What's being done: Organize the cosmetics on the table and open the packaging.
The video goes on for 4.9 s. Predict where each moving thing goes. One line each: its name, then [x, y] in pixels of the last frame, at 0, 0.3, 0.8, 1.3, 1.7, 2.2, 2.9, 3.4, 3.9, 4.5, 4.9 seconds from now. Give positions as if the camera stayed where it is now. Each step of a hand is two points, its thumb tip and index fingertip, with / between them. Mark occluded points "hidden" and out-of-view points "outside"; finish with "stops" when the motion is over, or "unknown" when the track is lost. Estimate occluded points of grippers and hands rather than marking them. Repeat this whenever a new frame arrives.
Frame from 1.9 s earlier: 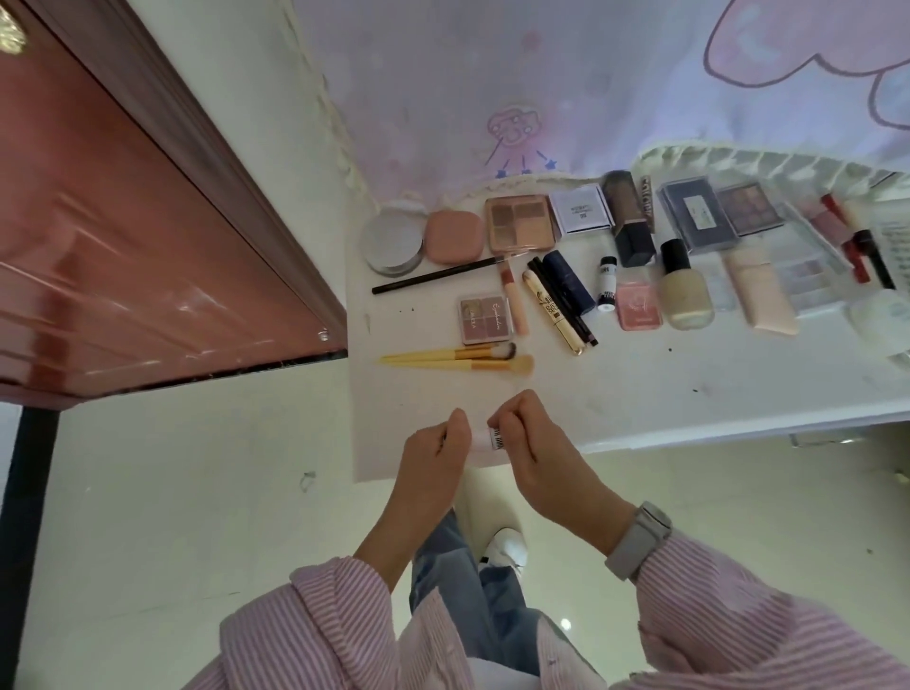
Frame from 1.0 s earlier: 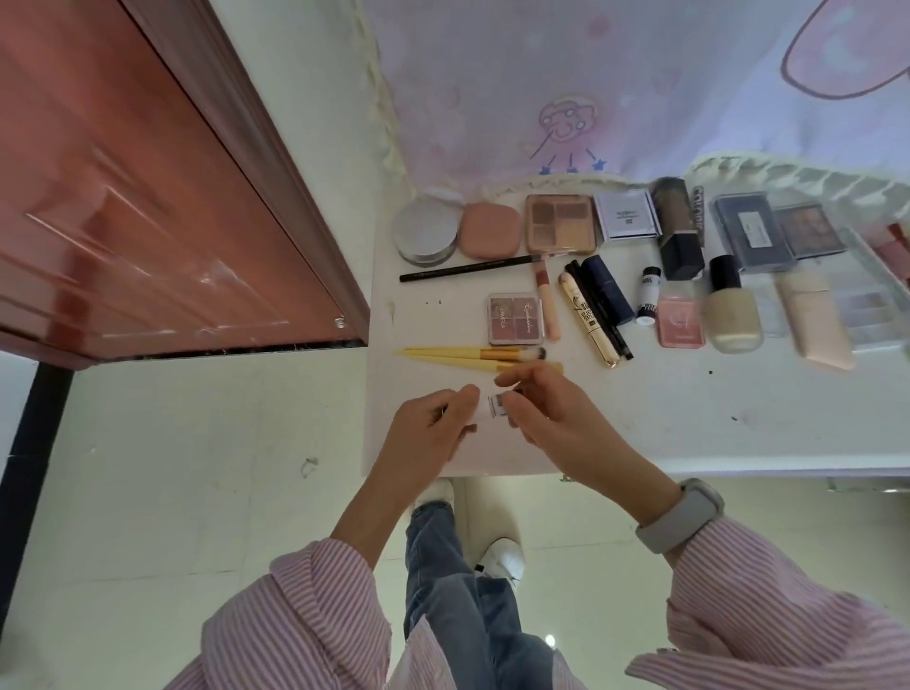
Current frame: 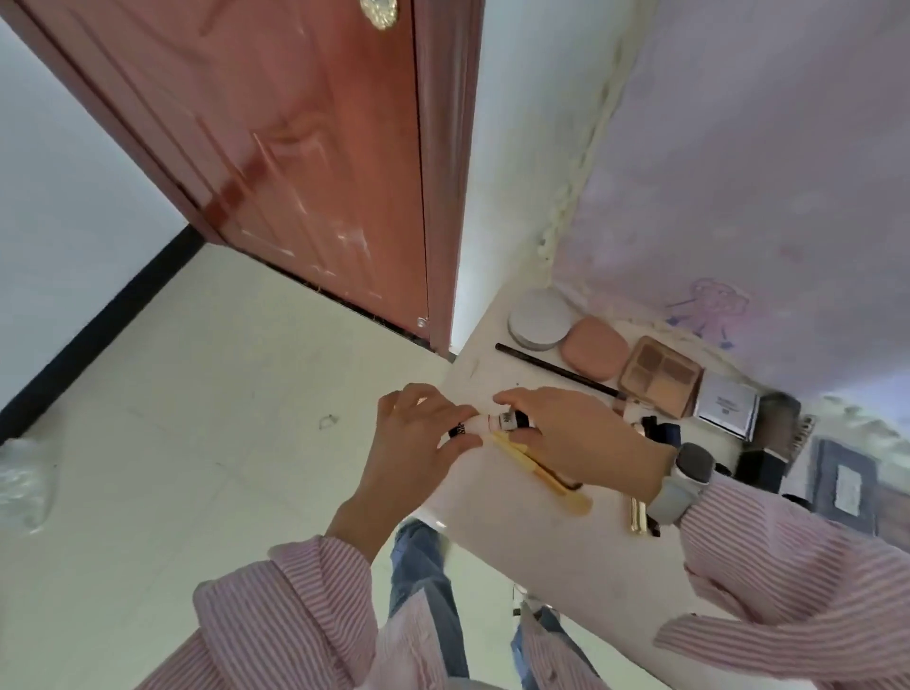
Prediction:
small white lip tint bottle: [468, 427] [472, 469] [436, 459] stops
black lip tint cap with applicator: [513, 421] [555, 422] [463, 429] [463, 438] stops
round loose powder jar: [537, 327] [537, 327] [537, 327] [537, 327] [522, 311] [575, 379] [536, 536] [512, 555] [511, 554] [455, 533] [450, 519]
round silver powder jar lid: [540, 314] [540, 314] [540, 314] [540, 314] [529, 305] [588, 378] [548, 535] [533, 549] [533, 553] [531, 523] [514, 487]
left hand: [480, 433]/[472, 424] [472, 464]/[456, 453] [436, 459]/[423, 445] [464, 478]/[407, 471] [479, 480]/[412, 477] [475, 499]/[425, 486] [511, 536]/[526, 496] [482, 527]/[517, 527] [479, 512]/[515, 517] [444, 516]/[429, 510] [435, 509]/[412, 507]
right hand: [502, 418]/[487, 390] [555, 424]/[549, 412] [463, 441]/[465, 422] [503, 399]/[495, 375] [511, 328]/[510, 285] [564, 362]/[547, 347] [522, 526]/[513, 506] [550, 607]/[493, 498] [550, 569]/[487, 535] [539, 542]/[544, 507] [532, 502]/[534, 475]

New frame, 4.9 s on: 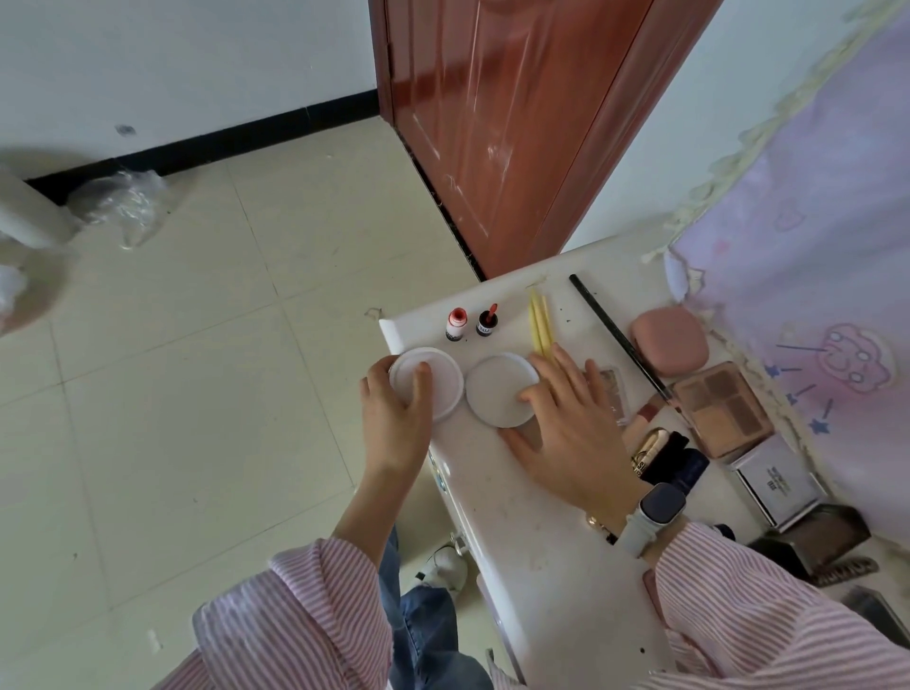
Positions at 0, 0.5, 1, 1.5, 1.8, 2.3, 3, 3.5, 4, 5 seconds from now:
round loose powder jar: [425, 384] [456, 382] stops
round silver powder jar lid: [502, 390] [528, 368] stops
pink cushion compact: [668, 340] [668, 340] [659, 332] [669, 315] [588, 407] [555, 405] [619, 374] [649, 284] stops
small clear eyeshadow palette: [609, 394] [609, 394] [609, 394] [609, 394] [609, 394] [609, 394] [609, 394] [609, 394] [609, 394] [693, 375]
left hand: [419, 360]/[400, 352] [467, 383]/[410, 346] [488, 394]/[411, 350] [482, 393]/[414, 352] [511, 374]/[534, 381] [539, 363]/[550, 372] [589, 333]/[632, 349] [598, 360]/[585, 345] [567, 418]/[567, 390] [588, 418]/[593, 399]
right hand: [507, 424]/[526, 408] [548, 396]/[556, 371] [645, 329]/[642, 304] [648, 314]/[666, 267] [563, 427]/[572, 340] [566, 428]/[546, 375] [714, 313]/[697, 317] [753, 236]/[745, 254] [625, 388]/[628, 350] [664, 402]/[672, 349]

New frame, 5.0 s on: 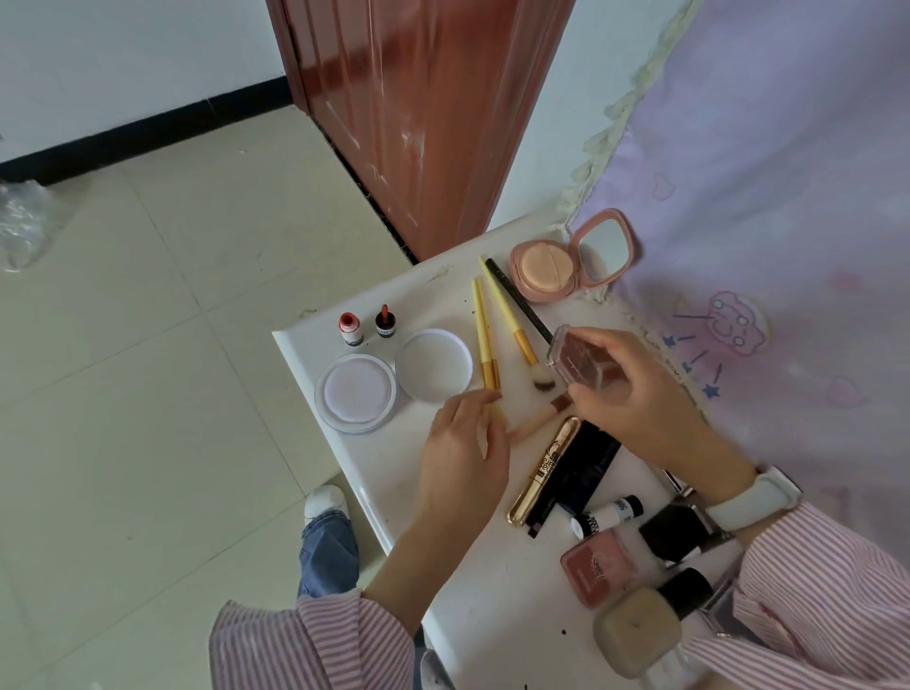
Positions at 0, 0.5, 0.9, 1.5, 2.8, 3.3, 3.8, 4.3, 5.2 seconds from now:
small clear eyeshadow palette: [580, 360] [506, 408] [511, 411] [527, 408] [589, 324] stops
long black makeup pencil: [523, 306] [523, 306] [523, 306] [523, 306] [523, 306] [523, 306] [558, 283] [527, 364] [529, 299]
left hand: [492, 412]/[498, 391] [492, 378]/[517, 384] [530, 447]/[504, 358] [548, 446]/[535, 359] [558, 421]/[538, 367] [521, 389]/[514, 366] [516, 372]/[521, 316] [559, 369]/[540, 365] [502, 383]/[496, 332]
right hand: [561, 388]/[562, 334] [512, 439]/[498, 367] [520, 406]/[503, 395] [530, 407]/[516, 387] [668, 290]/[654, 277] [636, 312]/[646, 294] [599, 337]/[594, 336] [590, 388]/[564, 380] [571, 327]/[569, 330]

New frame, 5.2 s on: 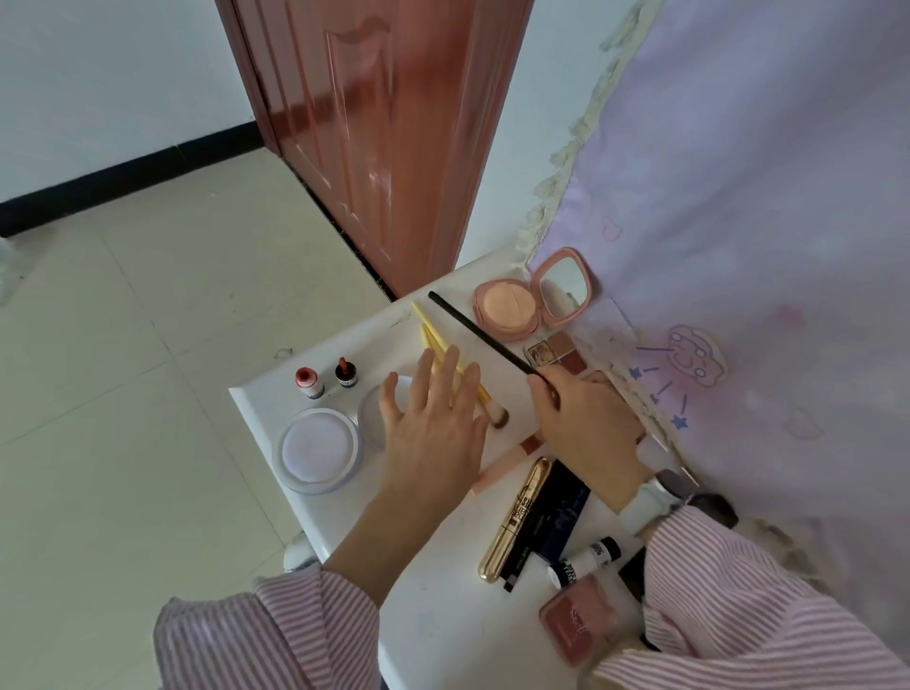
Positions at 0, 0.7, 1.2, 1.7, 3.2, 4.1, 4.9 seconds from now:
long black makeup pencil: [491, 341] [463, 358] stops
peach lip gloss tube: [498, 469] [498, 469] [505, 467] [526, 488] [237, 651] outside [322, 621]
pink lip gloss cap with wand: [532, 444] [532, 444] [535, 444] [548, 461] [395, 551] outside [586, 500]
left hand: [471, 428]/[461, 375] [478, 391]/[481, 345] [463, 445]/[463, 411] [521, 473]/[508, 468] [281, 529]/[240, 480] outside [325, 584]/[340, 590]
right hand: [534, 369]/[534, 370] [512, 372]/[497, 318] [541, 443]/[538, 435] [541, 457]/[534, 457] [445, 507]/[437, 504] outside [590, 497]/[581, 475]

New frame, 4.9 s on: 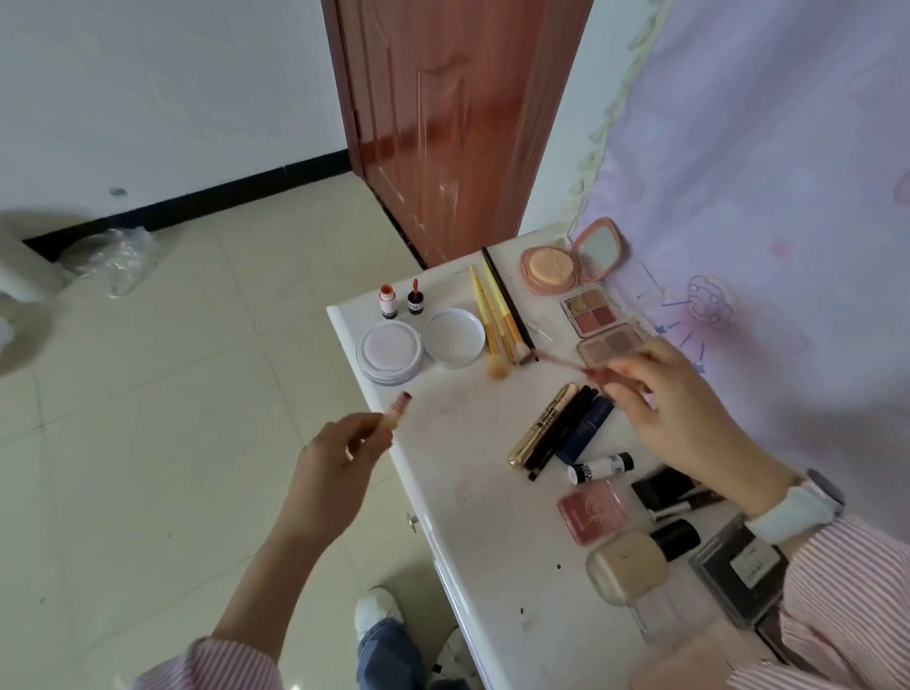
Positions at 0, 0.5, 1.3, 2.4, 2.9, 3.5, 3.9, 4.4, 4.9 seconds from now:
peach lip gloss tube: [394, 414] [419, 393] [428, 382] stops
pink lip gloss cap with wand: [597, 374] [462, 371] [450, 377] stops
contour palette with pink translucent lid: [614, 349] [614, 349] [614, 349] [613, 364] [608, 367] [620, 353] [622, 363] stops
gold mascara tube: [550, 415] [550, 415] [550, 415] [550, 415] hidden hidden hidden [545, 378] [516, 410]
gold mascara cap with wand: [522, 452] [522, 452] [522, 452] [522, 452] hidden hidden hidden hidden [491, 430]
left hand: [391, 420]/[401, 429] [427, 396]/[425, 383] [428, 406]/[411, 385] [499, 442]/[506, 421] [531, 322]/[583, 325] [595, 342]/[602, 346] [598, 323]/[582, 323] [537, 402]/[545, 391] [490, 448]/[486, 419]
right hand: [603, 386]/[598, 372] [451, 382]/[455, 375] [456, 389]/[461, 366] [686, 354]/[670, 316] [735, 274]/[700, 284] [706, 315]/[695, 287] [675, 328]/[694, 293] [608, 388]/[593, 377] [556, 407]/[538, 396]

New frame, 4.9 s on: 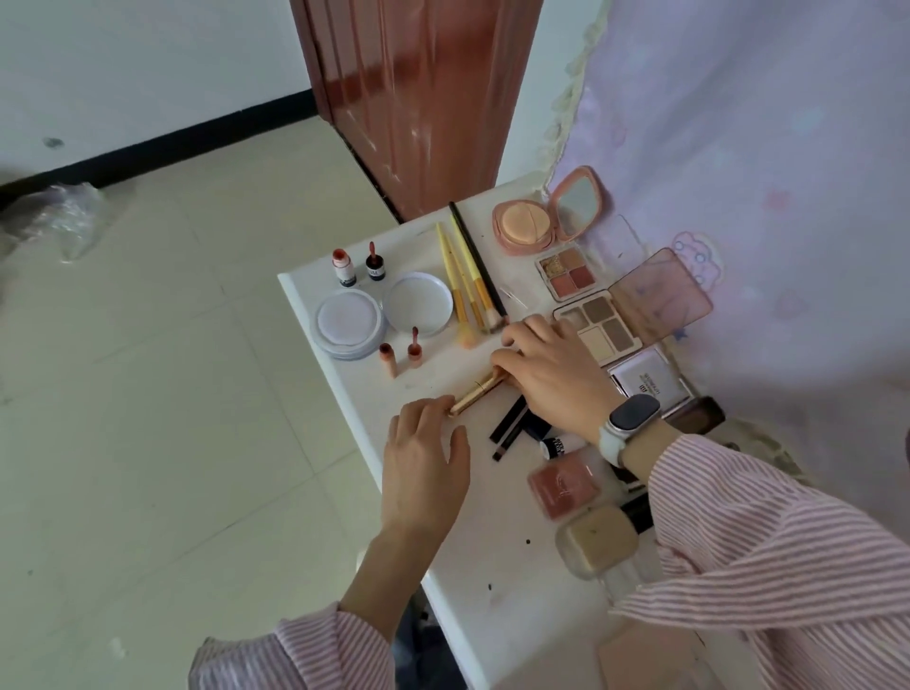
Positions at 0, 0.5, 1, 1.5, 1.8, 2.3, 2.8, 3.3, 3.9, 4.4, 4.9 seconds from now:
gold mascara tube: [486, 383] [491, 428] [485, 453] [450, 458] [441, 463] [449, 465] [487, 459] [482, 435] [512, 343] [476, 319] [496, 328]
gold mascara cap with wand: [458, 405] [462, 447] [422, 468] [394, 466] [394, 469] [397, 472] [368, 495] [378, 461] [458, 373] stops
left hand: [457, 426]/[452, 395] [484, 438]/[470, 441] [448, 464]/[430, 465] [383, 416]/[379, 464] [382, 414]/[380, 462] [397, 450]/[393, 465] [391, 486]/[389, 490] [394, 461]/[398, 444] [410, 453]/[367, 389] [424, 460]/[372, 392] [423, 461]/[373, 393]
right hand: [529, 377]/[510, 367] [497, 383]/[490, 412] [488, 403]/[479, 447] [443, 451]/[415, 397] [418, 471]/[434, 460] [436, 466]/[435, 448] [480, 464]/[472, 446] [481, 438]/[471, 424] [477, 373]/[476, 356] [460, 363]/[466, 338] [460, 374]/[460, 351]

